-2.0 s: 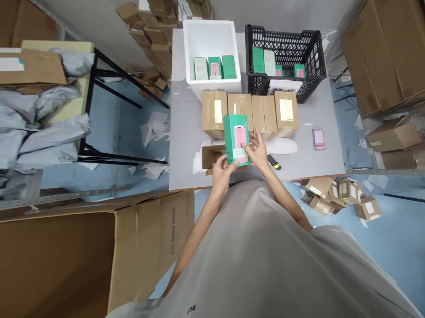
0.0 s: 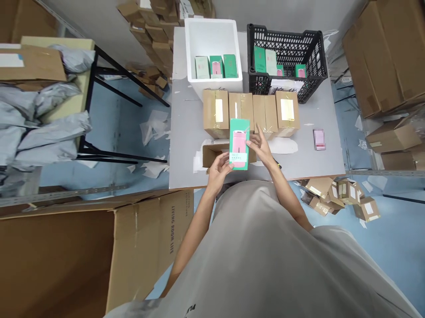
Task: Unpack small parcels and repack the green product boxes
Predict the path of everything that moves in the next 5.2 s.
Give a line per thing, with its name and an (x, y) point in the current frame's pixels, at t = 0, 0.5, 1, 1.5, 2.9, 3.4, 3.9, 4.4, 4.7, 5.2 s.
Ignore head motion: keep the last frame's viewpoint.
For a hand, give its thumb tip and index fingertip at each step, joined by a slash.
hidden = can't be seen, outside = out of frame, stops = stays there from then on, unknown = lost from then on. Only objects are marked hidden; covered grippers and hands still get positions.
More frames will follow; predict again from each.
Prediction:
green product box with pink picture: (239, 144) (232, 146) (240, 143) (242, 130) (275, 80) (284, 58) (276, 64) (281, 63) stops
open cardboard box: (216, 155) (216, 155) (216, 155) (216, 155) (216, 155) (216, 155) (216, 155) (216, 155) (177, 122) (94, 124)
white packing sheet: (197, 162) (197, 162) (197, 162) (197, 162) (197, 162) (197, 162) (197, 162) (197, 162) (197, 162) (209, 154)
left hand: (235, 164)/(229, 154) (215, 141)/(220, 140) (217, 140)/(220, 137) (239, 120)/(232, 116) (273, 83)/(266, 86) (283, 71)/(282, 69) (278, 79)/(281, 75) (205, 120)/(205, 117) (192, 160)/(190, 157) (212, 159)/(204, 155)
right hand: (245, 141)/(250, 122) (238, 163)/(235, 149) (240, 157)/(243, 141) (252, 123)/(247, 132) (275, 82)/(273, 86) (284, 61)/(286, 63) (280, 72)/(280, 69) (252, 114)/(253, 110) (235, 140)/(236, 138) (208, 143)/(211, 143)

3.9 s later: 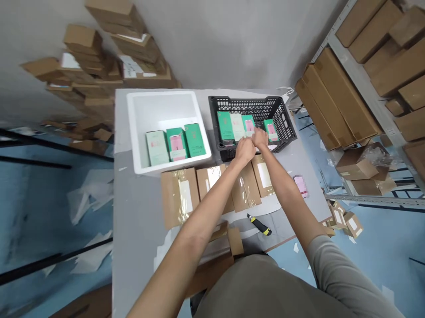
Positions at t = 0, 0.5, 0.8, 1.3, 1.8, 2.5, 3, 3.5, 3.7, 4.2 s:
open cardboard box: (211, 261) (211, 261) (209, 260) (197, 277) (195, 287) (219, 242) (216, 247) (213, 244) (219, 251) (265, 274)
white packing sheet: (161, 254) (161, 254) (161, 254) (184, 238) (171, 244) (217, 245) (214, 250) (214, 244) (222, 250) (268, 275)
left hand: (255, 146)/(258, 142) (174, 227)/(175, 217) (159, 273)/(156, 263) (190, 247)/(178, 242) (159, 272)/(162, 266) (208, 262)/(215, 246) (197, 268)/(197, 250) (190, 263)/(184, 256) (197, 277)/(191, 268) outside/(241, 293)
right hand: (255, 135)/(254, 129) (236, 204)/(235, 194) (221, 252)/(220, 240) (183, 293)/(187, 275) (181, 306)/(184, 269) (225, 254)/(222, 236) (230, 250)/(225, 235) (234, 249)/(231, 240) (245, 255)/(240, 246) (301, 294)/(288, 270)

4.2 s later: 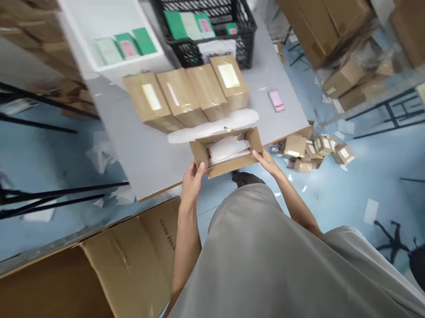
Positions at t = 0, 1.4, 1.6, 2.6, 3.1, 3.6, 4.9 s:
open cardboard box: (227, 151) (320, 181) (309, 188) stops
white packing sheet: (228, 148) (340, 178) hidden hidden hidden hidden hidden
taped cardboard parcel with white labels: (149, 100) (149, 100) (149, 100) (149, 100) (149, 100) (149, 100) (138, 97)
right hand: (251, 150)/(248, 149) (359, 171)/(357, 174) (349, 162)/(343, 164) (257, 127)/(254, 126) (206, 114)/(210, 110) unknown

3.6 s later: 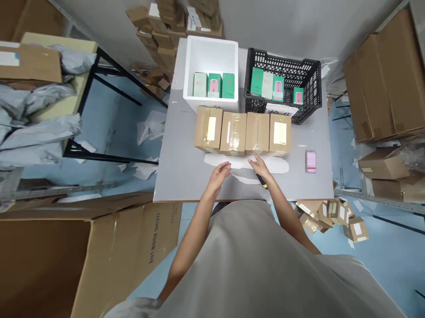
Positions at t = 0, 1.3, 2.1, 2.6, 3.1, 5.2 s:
taped cardboard parcel with white labels: (209, 128) (206, 127) (195, 171) (212, 182) (209, 184) (205, 183)
left hand: (231, 165)/(230, 163) (222, 137)/(200, 129) (196, 187)/(174, 168) (202, 202)/(198, 175) (205, 205)/(195, 189) (185, 201)/(187, 195)

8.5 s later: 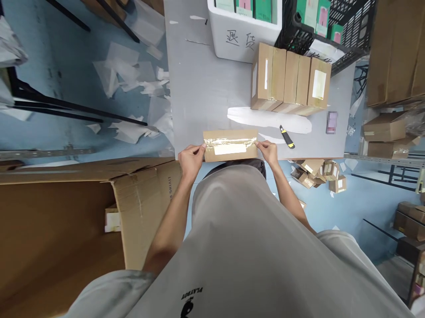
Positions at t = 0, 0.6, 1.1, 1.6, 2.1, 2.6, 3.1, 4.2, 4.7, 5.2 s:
taped cardboard parcel with white labels: (230, 146) (231, 147) (230, 138) (228, 136) (228, 139) (226, 138) (226, 137) (234, 138) (236, 135) (249, 136)
left hand: (203, 145)/(206, 149) (211, 161)/(207, 151) (211, 150)/(208, 144) unknown
right hand: (253, 139)/(253, 145) (254, 156)/(252, 148) (249, 151)/(251, 150) (250, 135)/(251, 145) (250, 153)/(249, 147) (251, 139)/(250, 145) (249, 137)/(249, 143) (252, 137)/(248, 135) (253, 134)/(247, 138) (267, 134)/(270, 128)

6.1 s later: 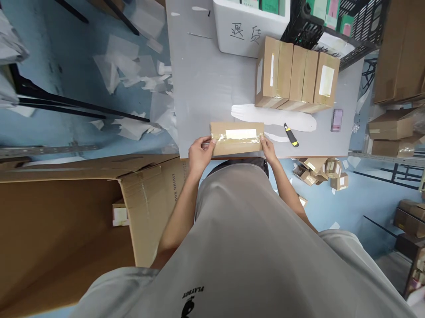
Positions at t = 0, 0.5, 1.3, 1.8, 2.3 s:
taped cardboard parcel with white labels: (237, 139) (250, 140) (232, 139) (262, 138) (257, 137)
left hand: (215, 140)/(212, 138) (240, 142)/(237, 137) (218, 140)/(211, 135) (247, 153)/(245, 143) (243, 151)/(240, 141)
right hand: (261, 134)/(254, 135) (258, 140)/(265, 131) (252, 136)/(244, 133) (285, 136)/(280, 139) unknown

